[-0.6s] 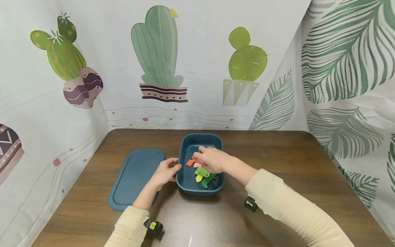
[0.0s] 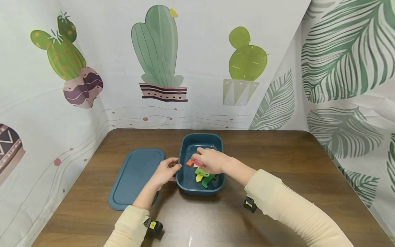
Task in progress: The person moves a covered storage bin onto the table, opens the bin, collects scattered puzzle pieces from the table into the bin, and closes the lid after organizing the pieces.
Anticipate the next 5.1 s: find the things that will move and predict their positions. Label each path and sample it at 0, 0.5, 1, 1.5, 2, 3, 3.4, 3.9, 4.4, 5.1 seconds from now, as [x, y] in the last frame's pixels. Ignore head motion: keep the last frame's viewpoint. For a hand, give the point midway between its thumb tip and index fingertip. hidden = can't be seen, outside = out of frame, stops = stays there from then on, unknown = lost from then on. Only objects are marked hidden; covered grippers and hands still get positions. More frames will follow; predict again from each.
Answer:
long coral-pink puzzle piece: [199, 163] [202, 172] stops
left hand: [182, 163] [182, 163] [182, 163] [182, 163] [181, 162] [161, 160] [152, 161] [140, 163] [129, 164] [117, 167]
right hand: [197, 166] [196, 166] [196, 163] [193, 161] [189, 161] [179, 160] [173, 159] [166, 158] [160, 162] [151, 172]

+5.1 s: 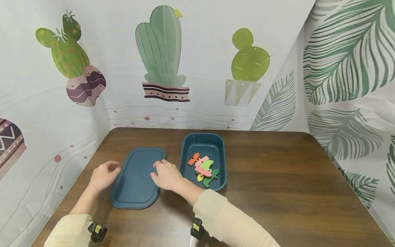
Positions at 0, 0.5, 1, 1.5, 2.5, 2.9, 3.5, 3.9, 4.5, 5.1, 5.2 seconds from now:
dark teal bin lid: [139, 177] [139, 177] [139, 177] [139, 177] [138, 177] [135, 175] [131, 170] [132, 166] [138, 163] [148, 158] [149, 157]
left hand: [119, 166] [117, 171] [118, 173] [120, 173] [119, 176] [115, 175] [110, 172] [111, 168] [117, 163] [125, 158] [127, 157]
right hand: [154, 171] [155, 177] [157, 177] [156, 177] [156, 176] [154, 175] [153, 168] [156, 162] [163, 157] [173, 154] [175, 153]

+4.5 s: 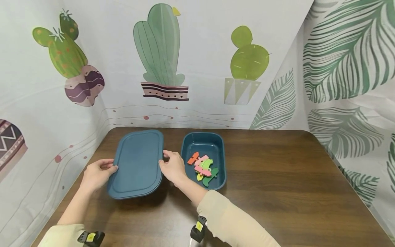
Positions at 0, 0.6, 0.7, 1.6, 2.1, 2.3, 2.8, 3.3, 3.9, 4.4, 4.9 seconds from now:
dark teal bin lid: [137, 163] [147, 158] [148, 157] [166, 154] [173, 152] [176, 152] [185, 151] [192, 152] [200, 154] [202, 157] [202, 159]
left hand: [116, 163] [124, 157] [126, 156] [144, 154] [152, 152] [155, 151] [163, 150] [171, 150] [180, 153] [182, 155] [182, 156]
right hand: [162, 156] [173, 153] [174, 153] [190, 150] [197, 149] [201, 149] [209, 149] [216, 150] [224, 154] [227, 157] [227, 158]

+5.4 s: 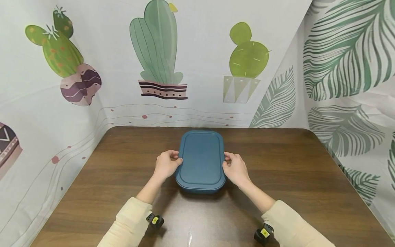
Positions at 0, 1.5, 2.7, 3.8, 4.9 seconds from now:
left hand: [181, 157] [182, 157] [186, 168] [185, 156] [186, 143]
right hand: [226, 158] [223, 160] [219, 173] [221, 157] [220, 144]

